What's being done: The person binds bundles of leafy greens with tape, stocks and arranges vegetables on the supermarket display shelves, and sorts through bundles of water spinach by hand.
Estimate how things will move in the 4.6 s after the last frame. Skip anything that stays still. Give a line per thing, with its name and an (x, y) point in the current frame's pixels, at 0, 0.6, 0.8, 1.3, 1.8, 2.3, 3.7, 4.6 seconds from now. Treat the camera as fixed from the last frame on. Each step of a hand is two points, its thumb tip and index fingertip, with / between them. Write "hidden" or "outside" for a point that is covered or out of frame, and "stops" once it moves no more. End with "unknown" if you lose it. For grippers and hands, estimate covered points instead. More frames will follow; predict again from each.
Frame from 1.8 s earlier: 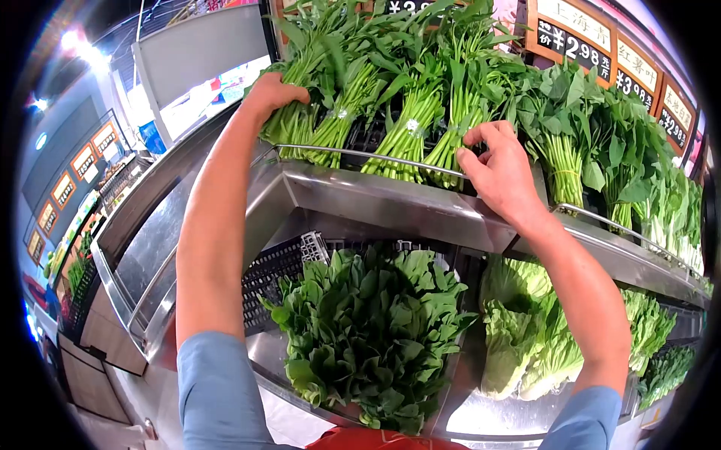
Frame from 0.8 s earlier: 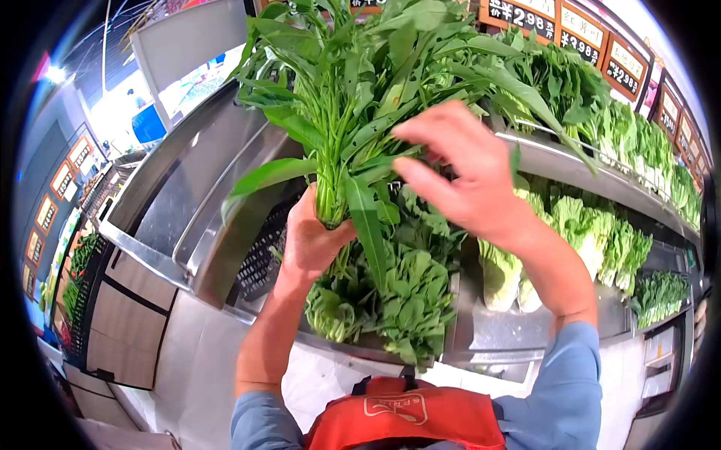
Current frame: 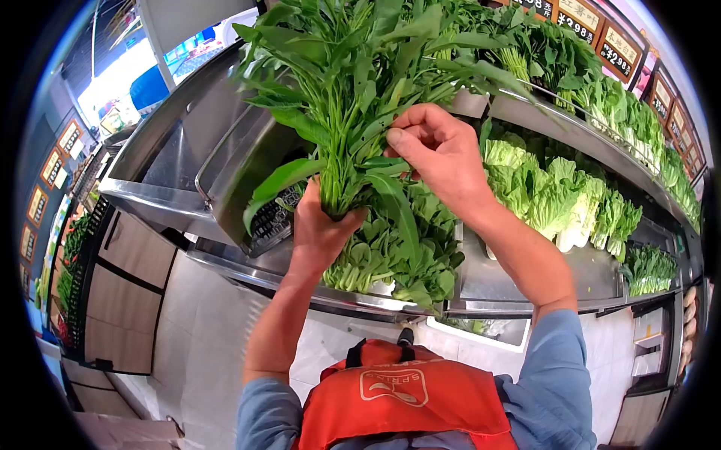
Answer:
water spinach bundle: (344, 124) (342, 138) (343, 142) (338, 149) (332, 161) (389, 183) (450, 198) (443, 212)
left hand: (362, 208)/(346, 177) (365, 215)/(348, 190) (365, 213)/(348, 192) (350, 211)/(333, 199) (345, 229)/(335, 204) (396, 248)/(388, 225) (429, 239)/(457, 238) (433, 250)/(453, 246)
right hand: (392, 134)/(394, 133) (378, 164)/(384, 162) (377, 183)/(381, 174) (366, 178)/(364, 174) (428, 206)/(435, 204) (498, 332)/(498, 326) (513, 222)/(506, 220) (464, 194)/(466, 198)

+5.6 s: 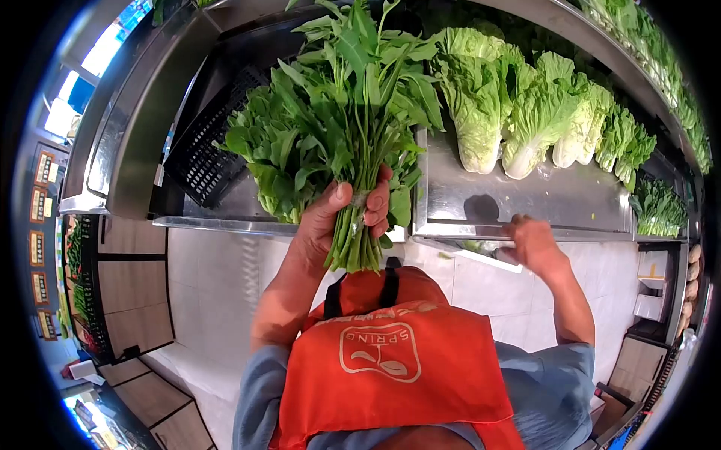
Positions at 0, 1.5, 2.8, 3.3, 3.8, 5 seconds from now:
water spinach bundle: (360, 135) (402, 134) (398, 136) (437, 114) (458, 122) hidden
left hand: (341, 190)/(390, 172) (417, 207)/(417, 194) (394, 202)/(421, 181) (444, 212)/(439, 171) (425, 215)/(407, 167) unknown
right hand: (505, 239)/(501, 224) (414, 173)/(419, 158) (508, 233)/(510, 225) (485, 216)/(490, 186) (466, 156)/(435, 143) (453, 155)/(434, 147)

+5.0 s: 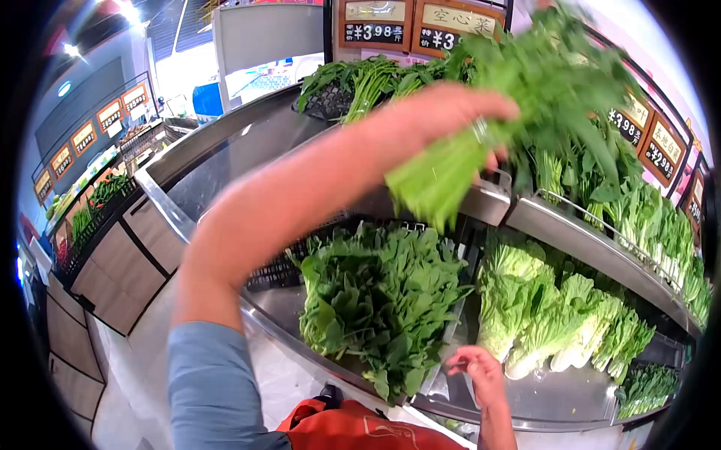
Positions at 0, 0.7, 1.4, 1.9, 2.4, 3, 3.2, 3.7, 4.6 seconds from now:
water spinach bundle: (501, 118) (249, 87) (254, 97) (258, 95) (352, 65) (358, 88) stops
water spinach bundle with long curved stems: (370, 88) (370, 88) (374, 74) (457, 29) (500, 60) (490, 61) (491, 65) (521, 146) (530, 260)
left hand: (519, 118)/(500, 134) (248, 82)/(249, 94) (248, 88)/(251, 99) (255, 88)/(254, 100) (358, 77)/(349, 80) (329, 86)/(318, 90) (378, 97)/(377, 106) (504, 152)/(495, 173) (543, 255)/(555, 266)
right hand: (471, 364)/(461, 353) (353, 96)/(376, 86) (371, 66)/(386, 66) (452, 20)/(453, 27) (495, 54)/(506, 53) (493, 65)/(503, 68) (487, 76)/(510, 73) (513, 203)/(546, 159) (542, 312)/(548, 277)

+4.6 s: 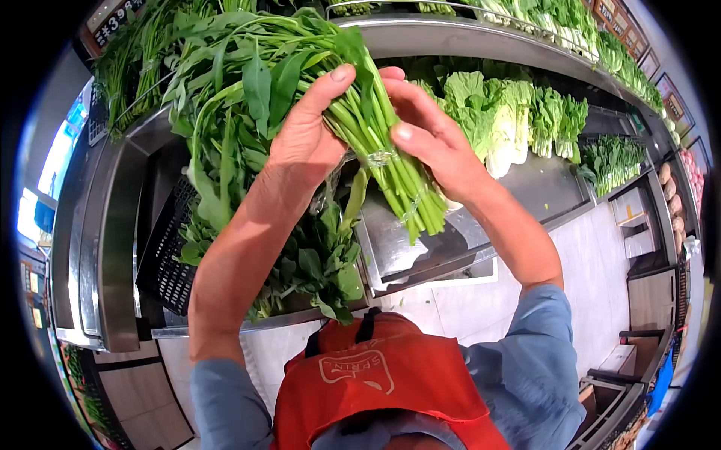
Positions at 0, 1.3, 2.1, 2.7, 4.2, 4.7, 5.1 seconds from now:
water spinach bundle with long curved stems: (338, 84) (375, 155) (398, 148) (415, 143) (386, 178) (406, 208) (415, 208)
left hand: (340, 66)/(383, 70) (382, 138)/(399, 149) (394, 119)/(416, 131) (392, 103)/(416, 112) (421, 218)/(426, 203) (435, 255)/(433, 241) (439, 254)/(439, 246)
right hand: (389, 137)/(377, 88) (458, 115)/(445, 119) (426, 262)/(416, 243) (443, 243)/(432, 220) (404, 252)/(420, 218) (438, 203)/(443, 194) (449, 200)/(456, 196)

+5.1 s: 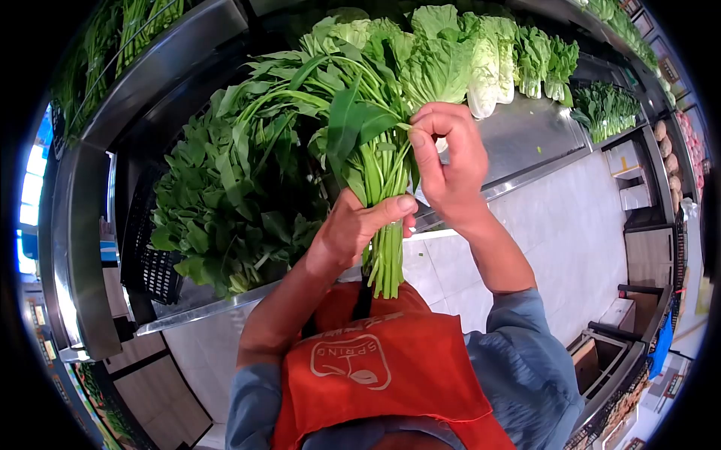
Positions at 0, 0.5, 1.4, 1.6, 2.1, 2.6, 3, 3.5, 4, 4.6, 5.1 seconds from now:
water spinach bundle with long curved stems: (374, 146) (374, 146) (407, 140) (401, 146) (421, 153) (398, 163) (417, 110) (486, 97) (497, 102) (473, 101) (472, 118)
left hand: (410, 202)/(412, 192) (406, 204)/(408, 184) (392, 203)/(382, 187) (385, 169)/(391, 170) (426, 256)/(432, 233) (436, 197)/(440, 157) (448, 149)/(454, 136) (479, 69)/(443, 106) (447, 85)/(430, 100) (452, 105)/(473, 122) (443, 110)/(465, 111)
right hand: (415, 131)/(423, 125) (512, 173)/(516, 167) (423, 202)/(425, 174) (431, 200)/(441, 169) (478, 179)/(480, 155) (457, 203)/(460, 172) (436, 206)/(461, 142) (521, 147)/(468, 137) (543, 141)/(483, 134) (528, 161)/(465, 145) (505, 204)/(460, 177)

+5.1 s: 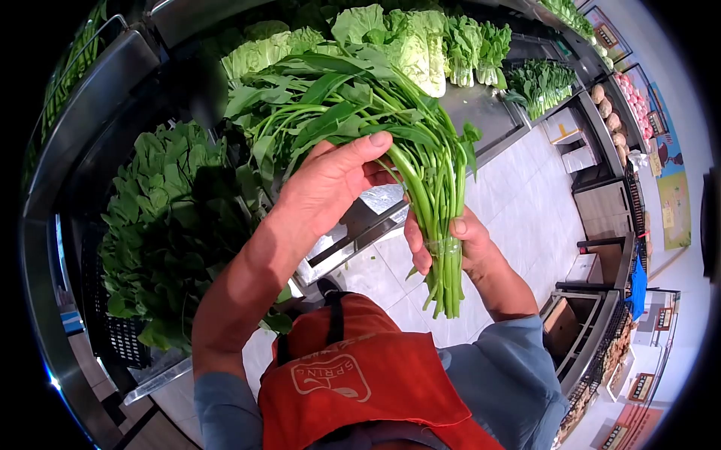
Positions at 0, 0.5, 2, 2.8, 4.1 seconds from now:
water spinach bundle with long curved stems: (411, 135) (410, 147) (412, 154) (414, 146) (511, 136)
left hand: (378, 133)/(402, 127) (368, 270)/(368, 248) (388, 180)/(399, 171) (393, 150)/(395, 146) (495, 190)/(488, 173)
right hand: (459, 224)/(404, 197) (441, 256)/(410, 215) (424, 254)/(407, 219) (431, 240)/(419, 219) (506, 227)/(487, 199)

